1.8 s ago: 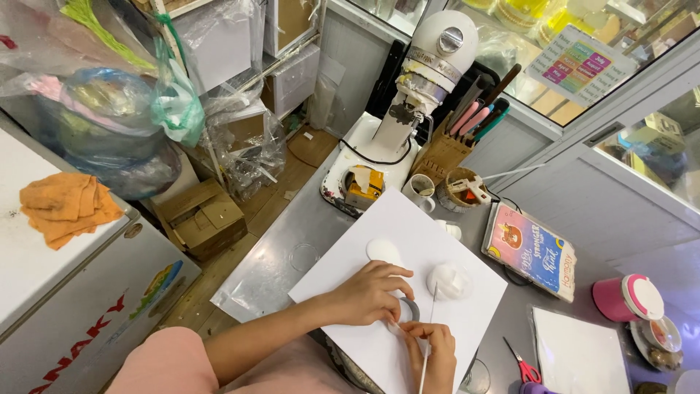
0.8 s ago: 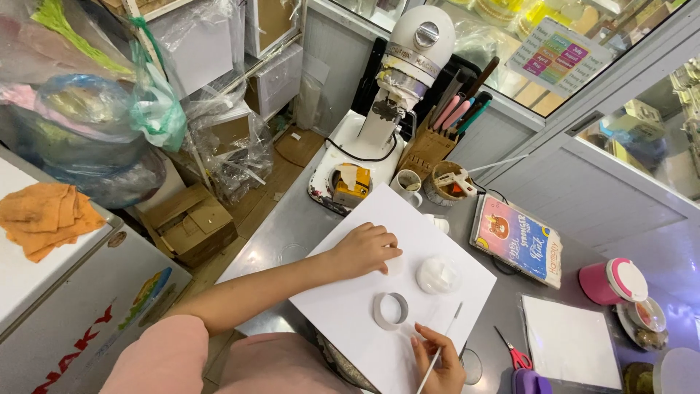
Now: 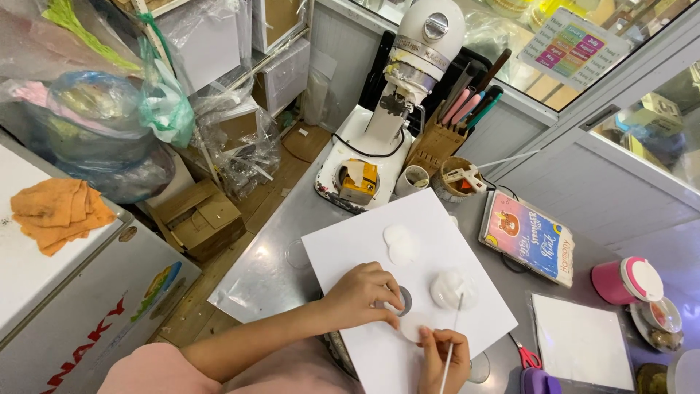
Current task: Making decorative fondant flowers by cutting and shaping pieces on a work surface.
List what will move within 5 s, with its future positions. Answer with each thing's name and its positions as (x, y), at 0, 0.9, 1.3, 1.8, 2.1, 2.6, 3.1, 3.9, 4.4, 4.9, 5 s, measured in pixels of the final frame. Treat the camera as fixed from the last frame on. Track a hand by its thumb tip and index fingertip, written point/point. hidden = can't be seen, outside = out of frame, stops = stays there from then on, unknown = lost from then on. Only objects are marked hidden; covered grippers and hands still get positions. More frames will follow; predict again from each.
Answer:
thin white paintbrush: (451, 347) (449, 356) (445, 353) (439, 350) (438, 351) (436, 347) (430, 338) (482, 361) (499, 363) (510, 364) (481, 361)
square white board: (408, 287) (390, 281) stops
thin white petal disc: (416, 327) (408, 332) (403, 328) (397, 327) (396, 327) (395, 327) (402, 323) hidden hidden hidden hidden
left hand: (398, 326)/(398, 312) (384, 314)/(386, 308) (386, 316)/(388, 310) (396, 316)/(389, 300) (397, 318)/(389, 300) (397, 325)/(393, 318) (398, 322)/(393, 317) (400, 323)/(395, 318) (390, 321)/(383, 318) stops
right hand: (425, 330)/(434, 334) (423, 337)/(436, 349) (418, 336)/(434, 349) (409, 328)/(429, 347) (409, 328)/(427, 346) (407, 324)/(426, 345) (407, 328)/(422, 338) (473, 348)/(472, 342) unknown

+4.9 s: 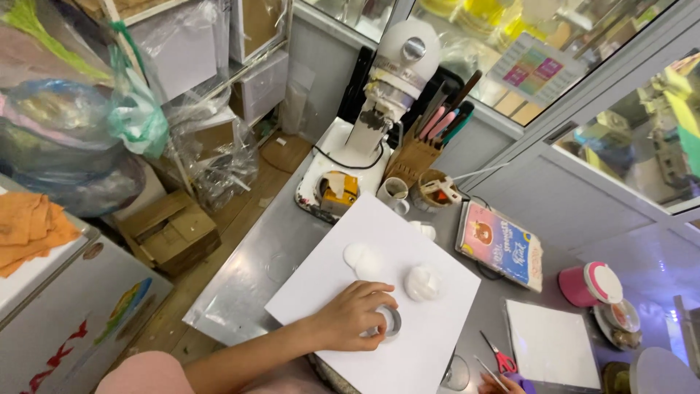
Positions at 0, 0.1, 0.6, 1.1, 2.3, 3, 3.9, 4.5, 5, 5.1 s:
thin white paintbrush: (491, 374) (463, 372) (440, 363) (440, 363) (411, 357) (420, 363) (445, 362) (426, 367) (422, 363) (421, 363)
thin white petal disc: hidden hidden hidden hidden hidden hidden (407, 347) (382, 351) (382, 344) (382, 343)
left hand: (379, 338)/(372, 333) (379, 336)/(373, 333) (380, 340)/(373, 333) (377, 341)/(370, 335) (380, 340)/(371, 334) (389, 279)/(402, 248) (395, 355)/(397, 355) (370, 342)/(368, 340) (370, 342)/(370, 330) (370, 350)/(369, 339)
right hand: (484, 364)/(469, 370) (471, 366)/(457, 366) (411, 344)/(404, 340) (411, 343)/(405, 341) (396, 343)/(399, 344) (402, 358)/(407, 360) (424, 345)/(438, 350) (399, 348)/(418, 352) (394, 341)/(411, 344) (394, 340)/(411, 344)

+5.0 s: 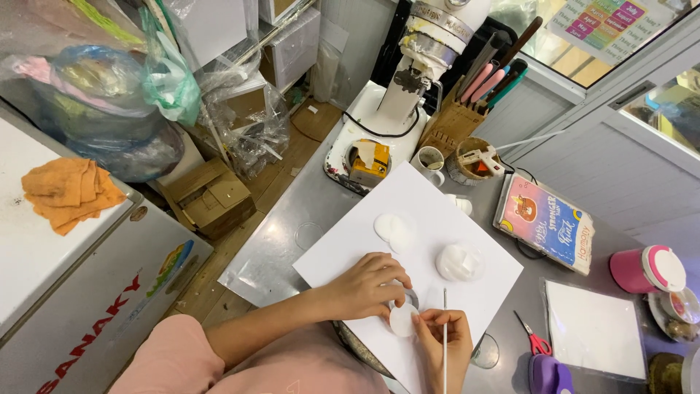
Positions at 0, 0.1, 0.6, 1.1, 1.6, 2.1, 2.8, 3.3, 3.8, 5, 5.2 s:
thin white paintbrush: (445, 341) (445, 341) (442, 342) (439, 341) (431, 337) outside (534, 390) (451, 337) (455, 333) (416, 329) (415, 328)
left hand: (391, 318)/(391, 306) (390, 326)/(390, 316) (392, 326)/(385, 316) (393, 316)/(388, 309) (394, 312)/(392, 308) (390, 310)/(385, 307) (392, 311)/(385, 308) (389, 310)/(385, 305) (386, 313)/(381, 310) (387, 313)/(387, 311) (390, 295)/(407, 286)
right hand: (417, 318)/(435, 322) (417, 317)/(435, 322) (414, 315)/(432, 323) (412, 313)/(428, 320) (413, 320)/(418, 324) (542, 358)/(540, 361) (515, 363)/(500, 358) (429, 319)/(415, 318) (437, 316)/(423, 321) (403, 326)/(409, 326) (395, 323)/(406, 324)

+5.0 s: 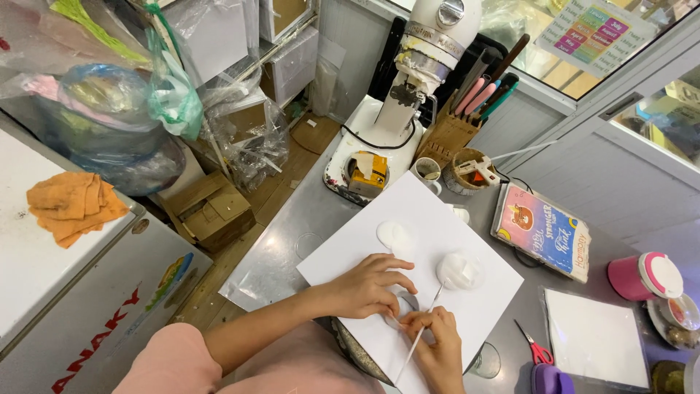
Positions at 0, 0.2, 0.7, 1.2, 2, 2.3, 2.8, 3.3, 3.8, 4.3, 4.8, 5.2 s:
thin white paintbrush: (419, 335) (418, 334) (450, 344) (463, 339) (437, 342) (434, 340) (436, 336) (423, 339) outside outside (453, 383) (455, 382)
thin white petal disc: hidden hidden hidden (437, 304) (398, 318) (396, 316) (396, 315) (400, 319) hidden hidden hidden hidden
left hand: (391, 319)/(390, 317) (393, 301)/(410, 292) (409, 250)/(426, 226) (433, 303)/(449, 286) (394, 310)/(376, 305) (392, 305)/(376, 301) (393, 312)/(389, 304) (395, 315)/(394, 312) (401, 329)/(398, 323) (401, 332)/(394, 325) (407, 335)/(398, 328) (409, 336)/(399, 329)
right hand: (406, 332)/(413, 332) (399, 330)/(409, 330) (426, 329)/(437, 330) (445, 318)/(457, 321) (411, 329)/(430, 333) (407, 324)/(426, 329) (406, 323)/(426, 326) (408, 328)/(416, 335) (532, 370)/(524, 371) (517, 372)/(519, 376) (437, 357)/(433, 352) (442, 357)/(437, 351)

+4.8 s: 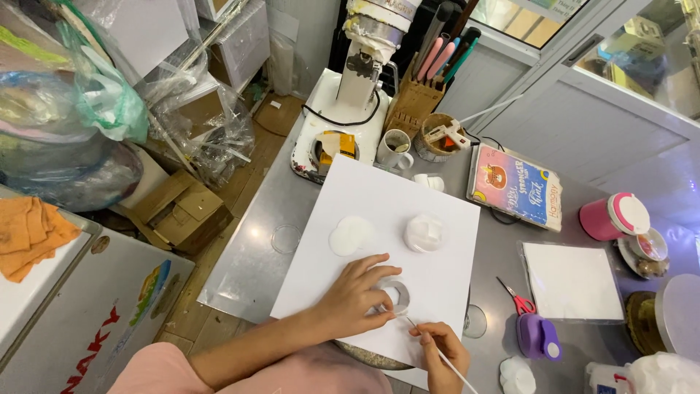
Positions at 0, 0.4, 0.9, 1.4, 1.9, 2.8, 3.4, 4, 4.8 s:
thin white paintbrush: (442, 355) (444, 353) (441, 345) (446, 336) (446, 333) (431, 318) (452, 321) (454, 329) (475, 358)
thin white petal disc: hidden hidden hidden hidden hidden hidden hidden (389, 285) (448, 324)
left hand: (390, 319)/(380, 314) (392, 319)/(381, 314) (387, 316)/(382, 311) (385, 317)/(383, 308) (385, 317)/(383, 309) (383, 301)/(377, 304) (369, 263)/(371, 239) (386, 305)/(400, 259) (406, 308)/(399, 300)
right hand: (425, 332)/(420, 328) (429, 331)/(424, 326) (407, 322)/(402, 315) (411, 317)/(406, 312) (416, 320)/(409, 313) (410, 310)/(415, 310) (424, 313)/(435, 292) (423, 316)/(441, 311) (458, 329)/(475, 338)

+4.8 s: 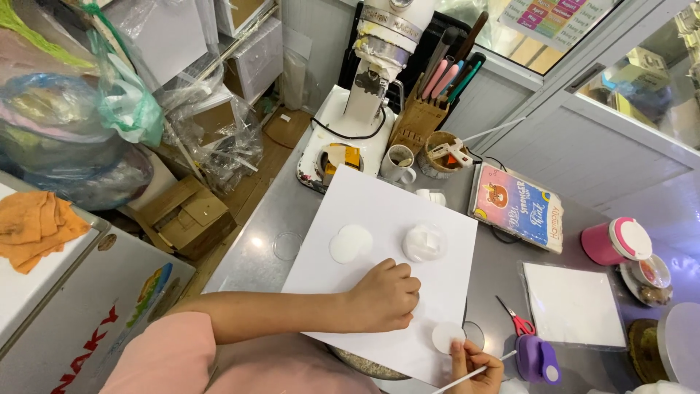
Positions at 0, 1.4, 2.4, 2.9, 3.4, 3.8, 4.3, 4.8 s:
thin white paintbrush: (474, 373) (445, 354) (461, 355) (426, 349) (424, 351) (447, 350) (435, 345) (437, 343)
thin white petal disc: (447, 337) (423, 329) (425, 351) (395, 374) (392, 371) (410, 361) (398, 318) (398, 315)
left hand: (407, 317)/(400, 308) (399, 314)/(405, 301) (400, 315)/(394, 309) (401, 318)/(391, 310) (401, 317)/(392, 310) (402, 317)/(391, 309) (378, 301)/(378, 296) (393, 305)/(381, 308)
right hand: (458, 343)/(474, 353) (428, 330)/(439, 315) (437, 350)/(446, 347) (403, 363)/(427, 363) (400, 361)/(423, 364) (419, 351)/(437, 356) (411, 317)/(430, 331) (412, 315)/(431, 329)

